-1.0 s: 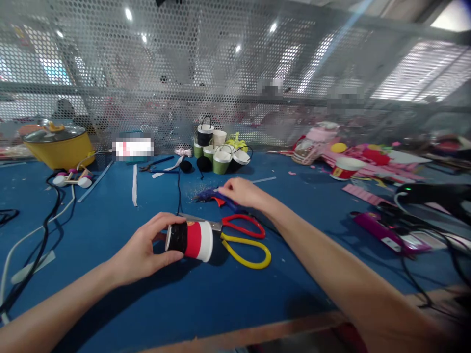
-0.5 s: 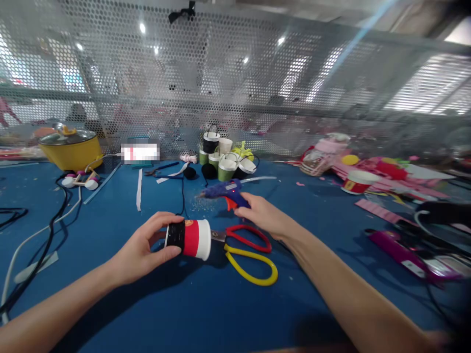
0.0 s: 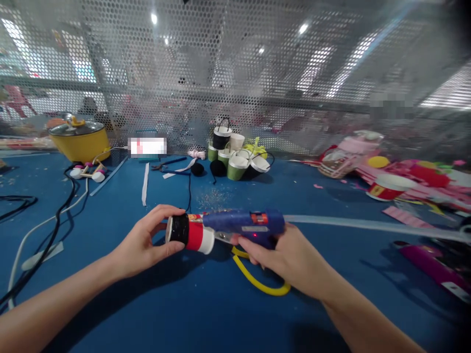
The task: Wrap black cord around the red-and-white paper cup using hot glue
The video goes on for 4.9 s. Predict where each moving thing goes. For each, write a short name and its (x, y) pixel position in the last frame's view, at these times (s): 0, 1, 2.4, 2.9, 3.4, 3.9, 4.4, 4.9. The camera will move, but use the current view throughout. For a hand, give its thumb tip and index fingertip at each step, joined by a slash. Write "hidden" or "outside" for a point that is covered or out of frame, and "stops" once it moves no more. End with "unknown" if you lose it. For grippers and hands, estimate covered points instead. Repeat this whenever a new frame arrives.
blue hot glue gun: (247, 225) (242, 241) (248, 240) (245, 248) (244, 236) (241, 227) (240, 221) (241, 188)
right hand: (237, 237)/(236, 243) (237, 249)/(241, 255) (241, 247)/(245, 252) (237, 255)/(237, 257) (240, 245)/(241, 248) (235, 235)/(234, 244) (233, 232)/(246, 252) (236, 196)/(243, 207)

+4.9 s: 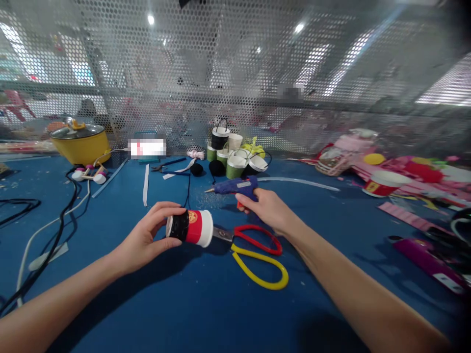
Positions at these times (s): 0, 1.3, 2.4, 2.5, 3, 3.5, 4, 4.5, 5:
red-and-white paper cup: (191, 227) (202, 249) (206, 249) (203, 244) (194, 232) (196, 232) (196, 230) (196, 230) (208, 218)
blue hot glue gun: (239, 187) hidden (234, 204) stops
black cord: (189, 191) (203, 207) (192, 199) stops
left hand: (180, 239)/(186, 213) (189, 261)/(192, 225) (185, 265)/(194, 233) (185, 263)/(191, 229) (181, 233)/(181, 219) (180, 238)/(181, 222) (176, 228)/(174, 227) (175, 227)/(172, 233) (181, 262)/(174, 261)
right hand: (235, 194)/(241, 205) (197, 183)/(203, 194) (184, 218)/(195, 225) (184, 209)/(193, 218) (202, 229)/(198, 205) (201, 236)/(203, 213) (195, 249)/(202, 215) (194, 248)/(200, 216) (214, 220)/(216, 203)

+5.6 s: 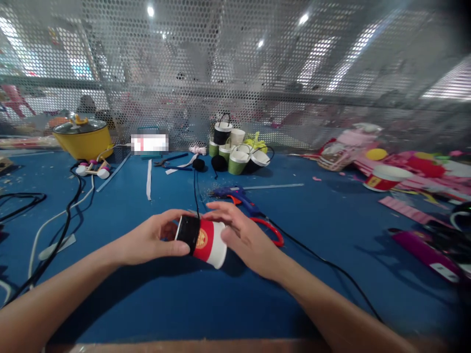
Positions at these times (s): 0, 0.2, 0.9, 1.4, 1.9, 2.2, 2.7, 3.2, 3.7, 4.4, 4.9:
red-and-white paper cup: (202, 240) (205, 244) (211, 252) (207, 236) (204, 229) (201, 224) (197, 220) (195, 220) (199, 223) (201, 225) (202, 226)
blue hot glue gun: (236, 196) (236, 196) (235, 195) (234, 194) (236, 187) (241, 193) (244, 218) (244, 224) (248, 222) stops
left hand: (193, 247)/(197, 220) (194, 255)/(194, 216) (197, 266)/(202, 227) (194, 237)/(195, 215) (192, 232)/(194, 212) (189, 228)/(190, 208) (189, 223)/(187, 204) (189, 222)/(186, 205) (189, 228)/(192, 207) (186, 233)/(195, 210) (188, 234)/(196, 209)
right hand: (215, 233)/(204, 209) (217, 201)/(193, 213) (209, 176)/(203, 188) (242, 207)/(243, 205) (239, 195)/(241, 201) (237, 208)/(238, 215) (235, 225)/(236, 233) (237, 230)/(243, 237) (240, 228)/(244, 233) (244, 221)/(242, 229) (245, 222)/(240, 231)

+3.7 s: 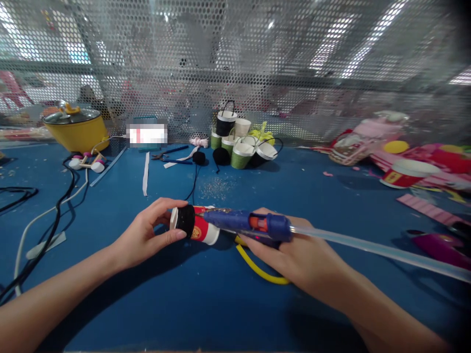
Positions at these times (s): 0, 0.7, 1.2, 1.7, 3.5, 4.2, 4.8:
blue hot glue gun: (252, 225) (252, 219) (252, 222) (251, 234) hidden (251, 215) (236, 184)
left hand: (184, 230)/(188, 206) (181, 236)/(191, 210) (183, 237)/(193, 209) (184, 227)/(184, 205) (185, 233)/(189, 206) (182, 240)/(194, 210) (181, 236)/(192, 213)
right hand: (242, 232)/(246, 237) (247, 224)/(245, 233) (248, 225)/(242, 235) (245, 238)/(251, 249) unknown

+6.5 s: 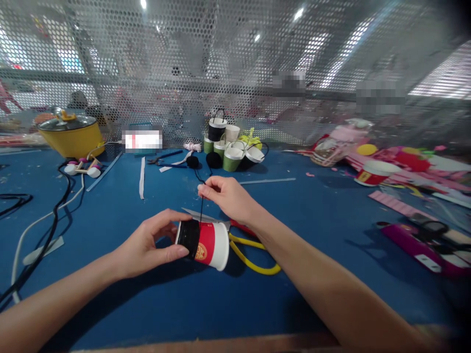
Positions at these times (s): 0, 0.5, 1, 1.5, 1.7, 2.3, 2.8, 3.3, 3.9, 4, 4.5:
red-and-white paper cup: (203, 243) (206, 244) (206, 242) (196, 222) (197, 226) (194, 233) (203, 251) (197, 235) (196, 228) (195, 226) (190, 221)
blue hot glue gun: (234, 190) (234, 190) (234, 190) (234, 190) (234, 190) (234, 190) (234, 190) (231, 190) (237, 186) (237, 195) (240, 219)
black cord: (202, 203) (199, 199) (196, 195) (185, 184) stops
left hand: (187, 248)/(192, 220) (187, 260)/(199, 227) (185, 259)/(200, 232) (182, 230)/(181, 207) (186, 236)/(183, 209) (185, 235)/(185, 209) (190, 264)/(200, 225) (188, 247)/(192, 218) (184, 238)/(189, 213) (182, 236)/(188, 211) (183, 229)/(182, 206)
right hand: (197, 186)/(202, 197) (192, 202)/(201, 212) (191, 211)/(200, 218) (201, 197)/(197, 193) (201, 228)/(197, 208) (199, 252)/(197, 212) (190, 178)/(179, 205) (240, 196)/(242, 196) (236, 200)/(241, 202) (233, 212)/(233, 213) (232, 228)/(233, 236)

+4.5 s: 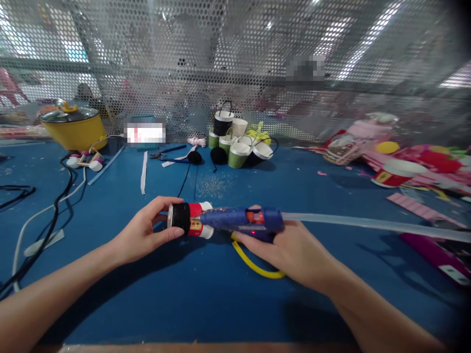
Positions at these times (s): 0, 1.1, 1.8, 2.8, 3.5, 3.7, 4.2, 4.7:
blue hot glue gun: (245, 220) (247, 227) (250, 223) (250, 227) (247, 216) (247, 215) (252, 224) (249, 229)
left hand: (183, 228)/(183, 204) (182, 233)/(187, 206) (182, 235)/(190, 208) (181, 234)/(185, 203) (182, 239)/(191, 212) (181, 240)/(192, 213) (181, 236)/(186, 203) (182, 231)/(183, 201)
right hand: (236, 230)/(237, 238) (241, 231)/(244, 239) (244, 226)/(246, 235) (244, 232)/(246, 240) (241, 220)/(236, 228) (242, 219)/(240, 229) (248, 229)/(243, 240) (244, 233)/(246, 242)

